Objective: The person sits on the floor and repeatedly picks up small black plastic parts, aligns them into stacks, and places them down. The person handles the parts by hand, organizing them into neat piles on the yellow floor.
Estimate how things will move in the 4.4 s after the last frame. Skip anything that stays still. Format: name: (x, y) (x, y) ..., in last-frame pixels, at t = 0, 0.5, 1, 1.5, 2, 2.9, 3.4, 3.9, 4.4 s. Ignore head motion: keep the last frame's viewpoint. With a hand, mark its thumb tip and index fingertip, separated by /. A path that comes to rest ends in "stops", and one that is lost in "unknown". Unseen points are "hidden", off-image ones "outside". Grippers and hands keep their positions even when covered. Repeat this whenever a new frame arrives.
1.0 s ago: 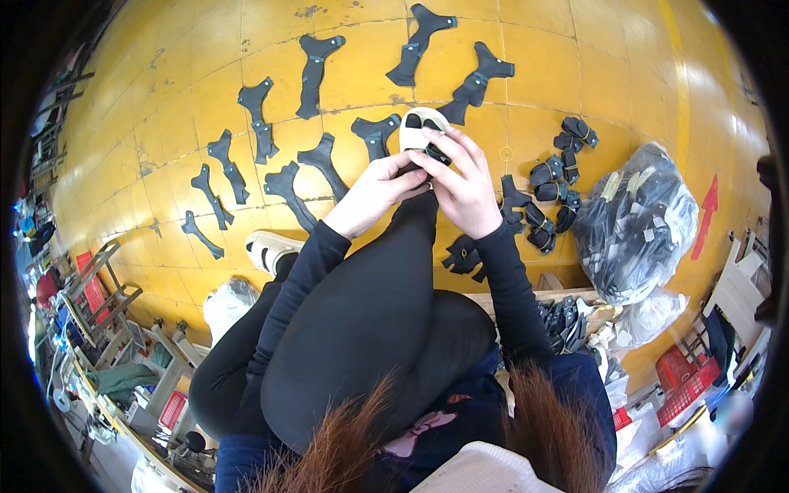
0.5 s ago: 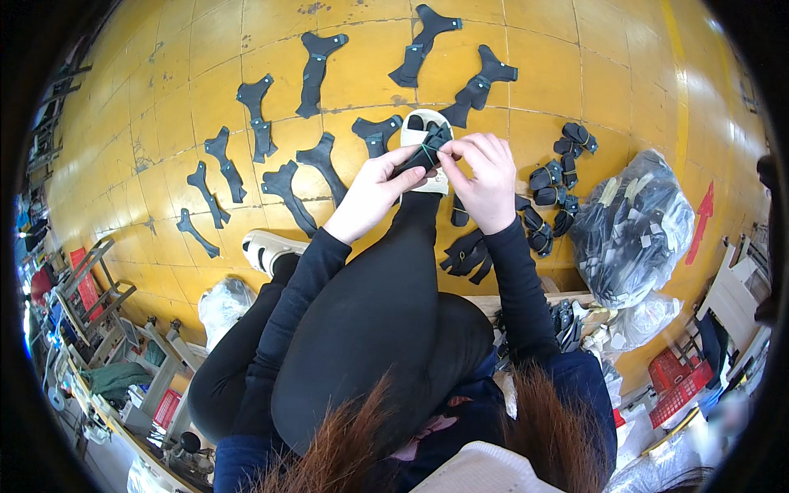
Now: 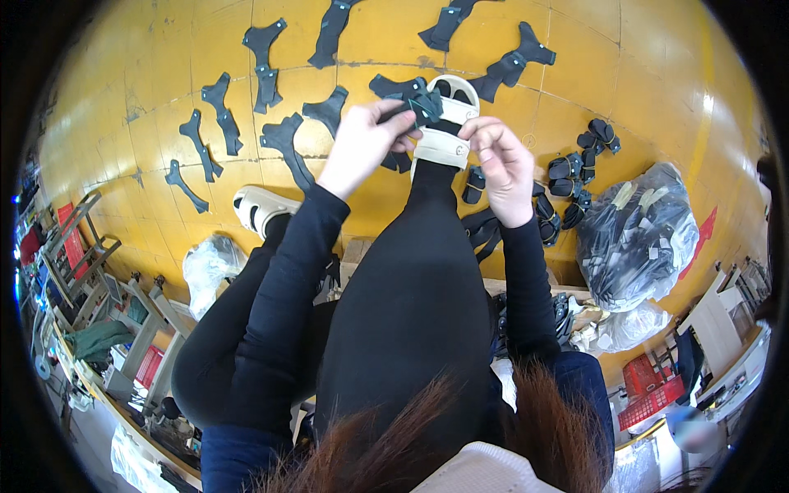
stack of small black parts: (413, 111) (428, 107) (457, 145) (438, 92) (438, 94) (434, 91) (446, 94) (447, 97) (447, 101)
left hand: (415, 117)/(422, 118) (420, 115)/(430, 104) (455, 144)/(462, 134) (412, 91)/(431, 87) (426, 97)/(434, 84) (412, 91)/(417, 79) (417, 95)/(422, 80) (414, 92)/(419, 81) (422, 97)/(422, 80)
right hand: (474, 150)/(476, 150) (440, 127)/(444, 120) (511, 96)/(522, 97) (488, 114)/(497, 108) (463, 102)/(460, 84) (452, 105)/(460, 87) (466, 101)/(471, 85) (459, 99)/(461, 86) (459, 100)/(464, 82)

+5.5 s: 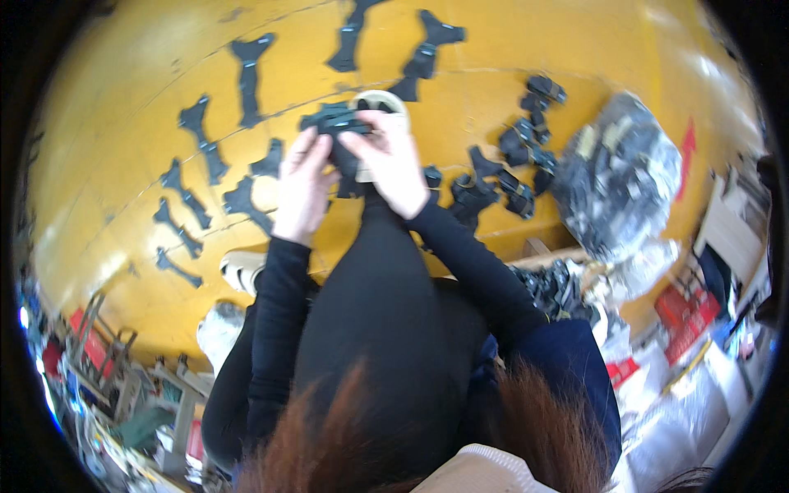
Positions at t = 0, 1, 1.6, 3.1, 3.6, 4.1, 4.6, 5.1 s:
stack of small black parts: (341, 129) (376, 151) (359, 129) (369, 120) (368, 123) (418, 101) (359, 118) (349, 122)
left hand: (323, 141)/(325, 127) (379, 165)/(371, 143) (345, 132)/(357, 113) (344, 126)/(344, 108) (340, 125)/(337, 113) (295, 120)/(290, 114) (324, 122)/(319, 113) (335, 128)/(323, 116)
right hand: (350, 136)/(352, 119) (382, 158)/(379, 130) (370, 143)/(383, 111) (376, 122)/(380, 112) (370, 126)/(378, 115) (419, 97)/(422, 88) (370, 122)/(369, 113) (361, 124)/(360, 117)

